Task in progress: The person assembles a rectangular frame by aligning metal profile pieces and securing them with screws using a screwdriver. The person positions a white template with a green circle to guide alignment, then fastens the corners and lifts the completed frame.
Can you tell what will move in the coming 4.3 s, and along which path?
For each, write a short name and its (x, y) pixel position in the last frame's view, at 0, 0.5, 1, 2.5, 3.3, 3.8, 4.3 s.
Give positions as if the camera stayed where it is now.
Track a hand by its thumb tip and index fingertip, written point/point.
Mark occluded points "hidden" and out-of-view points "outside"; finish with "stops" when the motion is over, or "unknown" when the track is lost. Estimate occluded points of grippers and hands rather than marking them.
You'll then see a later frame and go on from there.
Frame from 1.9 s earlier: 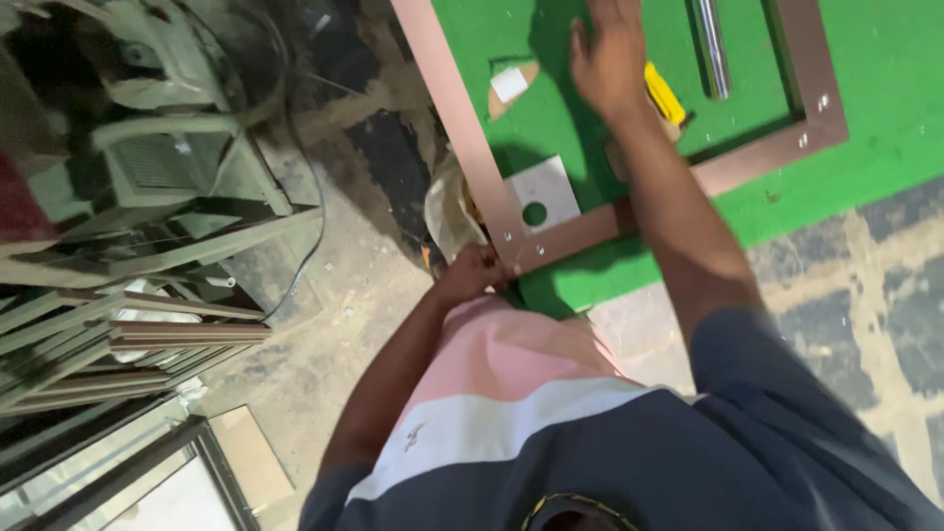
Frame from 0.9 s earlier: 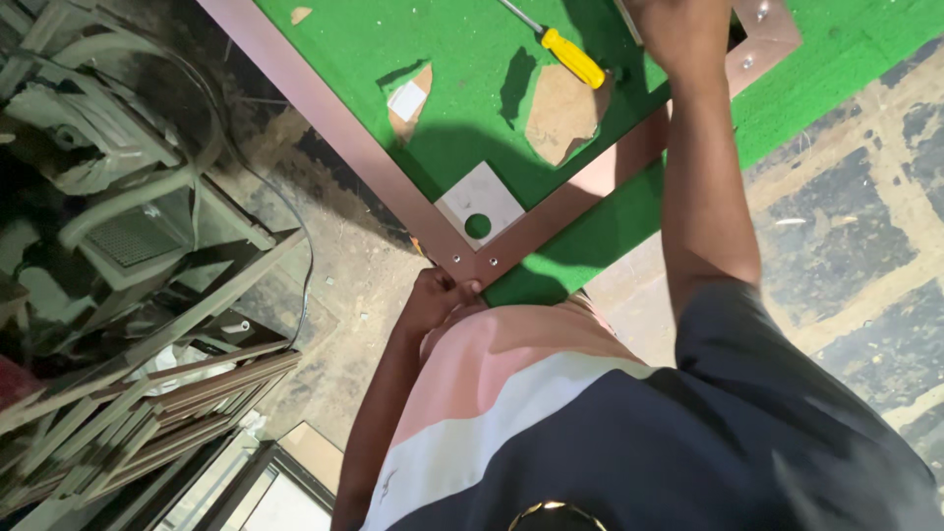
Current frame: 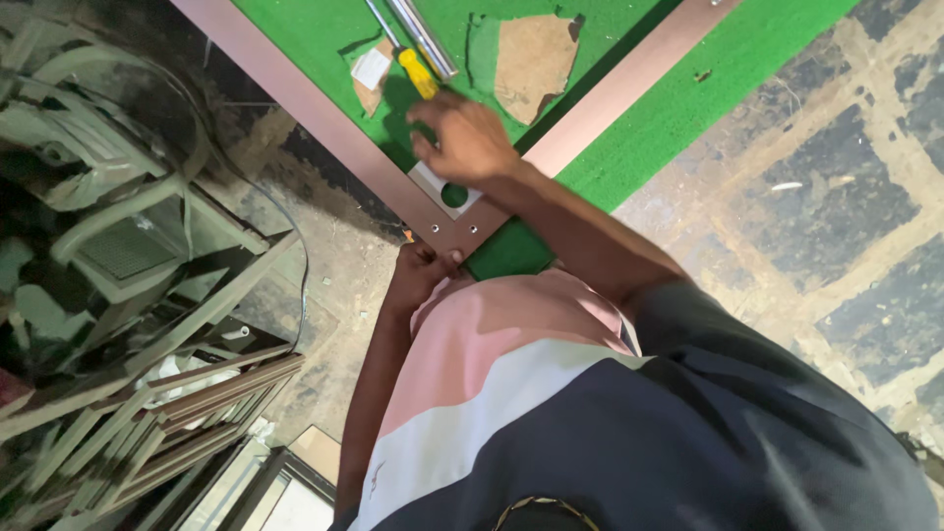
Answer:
copper-coloured rectangular metal frame: (493, 211) (462, 225) (490, 210) hidden (472, 194) (472, 199) (492, 194)
small metal screw: hidden hidden (493, 193) hidden (662, 172) (646, 153) (641, 155)
left hand: (457, 255)/(458, 260) (460, 251)/(464, 249) (468, 243)/(469, 247) (154, 337)/(215, 382) (392, 261)/(409, 272) (412, 248)/(427, 258) (444, 254)/(444, 253)
right hand: (422, 142)/(416, 118) (476, 210)/(465, 200) (498, 187)/(492, 183) (698, 179)/(699, 175) (663, 174)/(676, 161) (649, 152)/(664, 143) (644, 150)/(659, 142)

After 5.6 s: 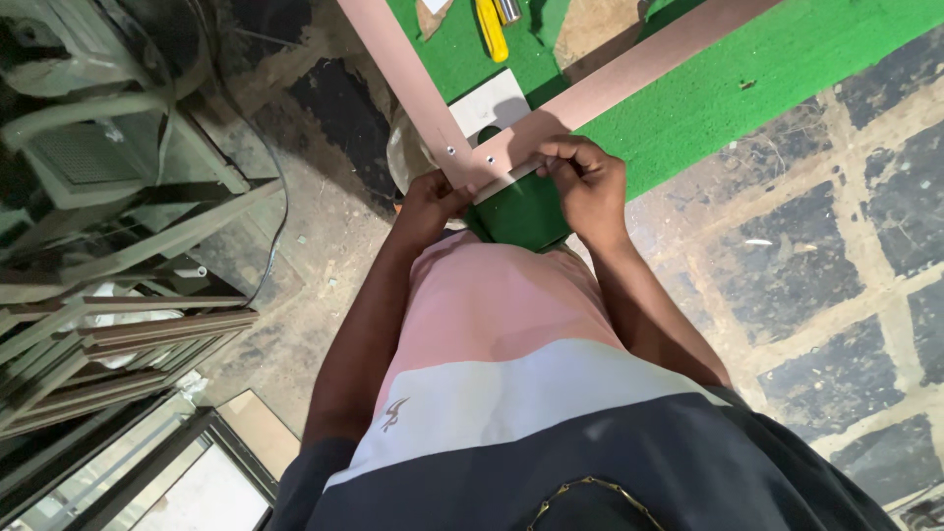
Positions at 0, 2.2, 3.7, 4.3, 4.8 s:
copper-coloured rectangular metal frame: (524, 139) (551, 153) (590, 120) stops
white square template with round hole: (491, 117) (516, 112) (528, 94) stops
left hand: (472, 187)/(472, 185) (504, 203)/(507, 188) (516, 196)/(512, 188) stops
right hand: (553, 159)/(541, 150) (568, 72)/(566, 84) (533, 165)/(537, 163) stops

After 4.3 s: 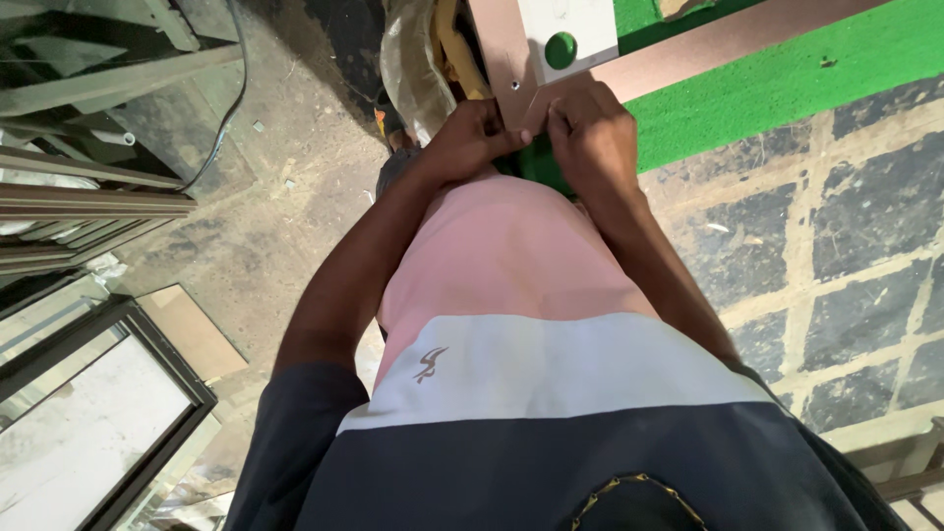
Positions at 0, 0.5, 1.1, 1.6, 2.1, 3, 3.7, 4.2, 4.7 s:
copper-coloured rectangular metal frame: (619, 77) (621, 78) (582, 92) (599, 76) stops
cylindrical steel driver tool: hidden hidden hidden hidden hidden (657, 98) (657, 108) (654, 111) (619, 102)
left hand: (527, 138)/(518, 132) (527, 139)/(523, 130) (530, 135)/(528, 125) (531, 126)/(533, 113) (549, 108)/(533, 110) (548, 114)/(529, 114) (548, 115)/(527, 121) (546, 116)/(525, 118) (546, 116)/(534, 109)
right hand: (554, 112)/(559, 115) (553, 114)/(556, 119) (605, 43)/(596, 30) unknown

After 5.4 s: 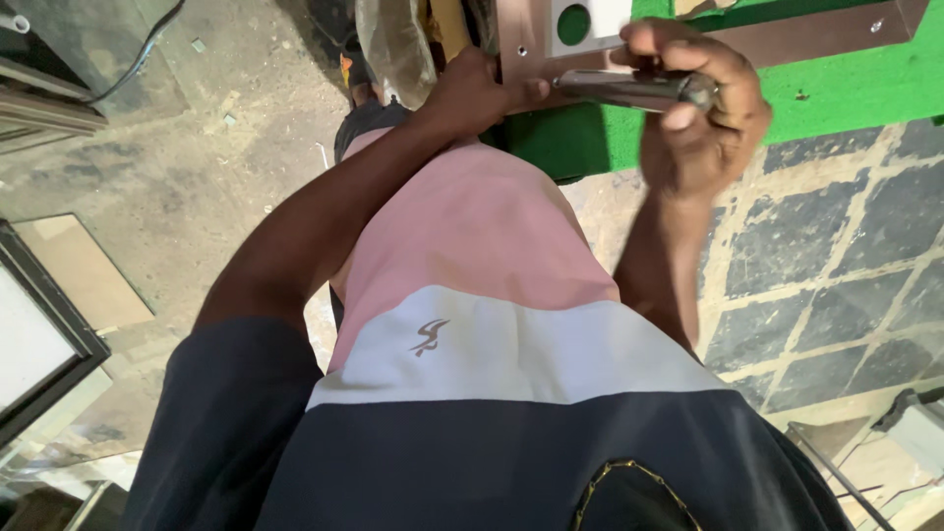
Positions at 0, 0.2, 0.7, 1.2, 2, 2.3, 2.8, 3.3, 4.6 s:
copper-coloured rectangular metal frame: (596, 63) (599, 61) (604, 63) (617, 95) (628, 130) (636, 126) (646, 130) (642, 128) (646, 139)
cylindrical steel driver tool: (637, 90) (631, 90) (623, 99) (644, 134) (717, 185) (710, 185) (712, 189) (737, 191) hidden
small metal screw: hidden hidden (566, 81) (581, 107) (614, 141) (616, 132) (621, 141) hidden hidden
left hand: (541, 91)/(521, 86) (543, 88)/(526, 78) (551, 88)/(537, 75) (559, 114)/(552, 107) (591, 147)/(568, 160) (595, 144)/(575, 148) (595, 148)/(565, 162) (592, 143)/(567, 158) (591, 162)/(572, 169)
right hand: (670, 109)/(679, 65) (642, 70)/(666, 58) (691, 84)/(674, 84) (702, 141)/(690, 121) (774, 222)/(739, 192) (749, 215)/(774, 176) (752, 188)/(754, 179) (755, 194)/(754, 159) unknown

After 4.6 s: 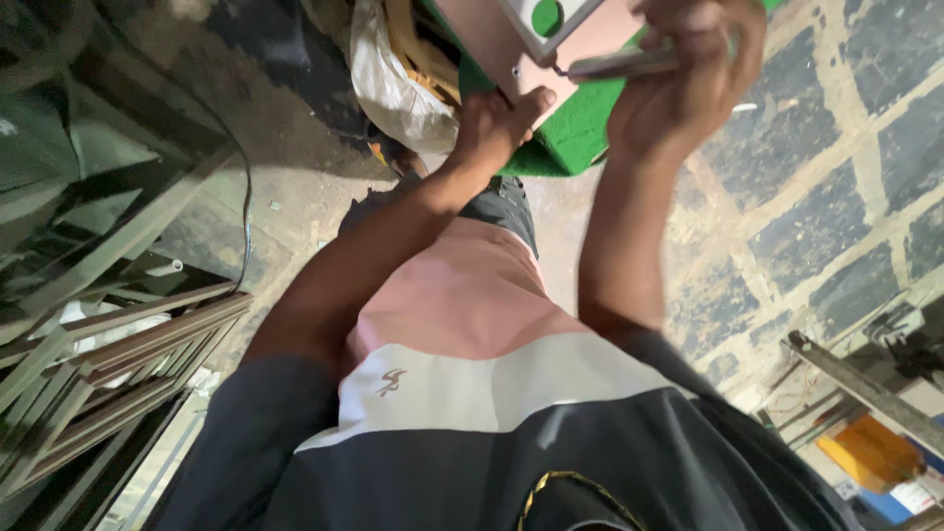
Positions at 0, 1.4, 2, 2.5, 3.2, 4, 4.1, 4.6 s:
copper-coloured rectangular metal frame: (587, 41) (582, 59) (568, 61) (578, 44) (488, 65) (544, 23) (544, 23) (566, 38)
cylindrical steel driver tool: hidden (632, 92) (629, 78) (614, 65) (563, 47) outside outside outside
small metal screw: hidden (554, 96) (554, 85) (547, 74) (535, 71) (519, 67) stops
left hand: (548, 98)/(539, 114) (548, 114)/(529, 134) (544, 107)/(540, 121) (540, 100)/(538, 111) (483, 93)/(478, 101) (491, 108)/(478, 127) (496, 113)/(482, 131) (528, 110)/(514, 126)

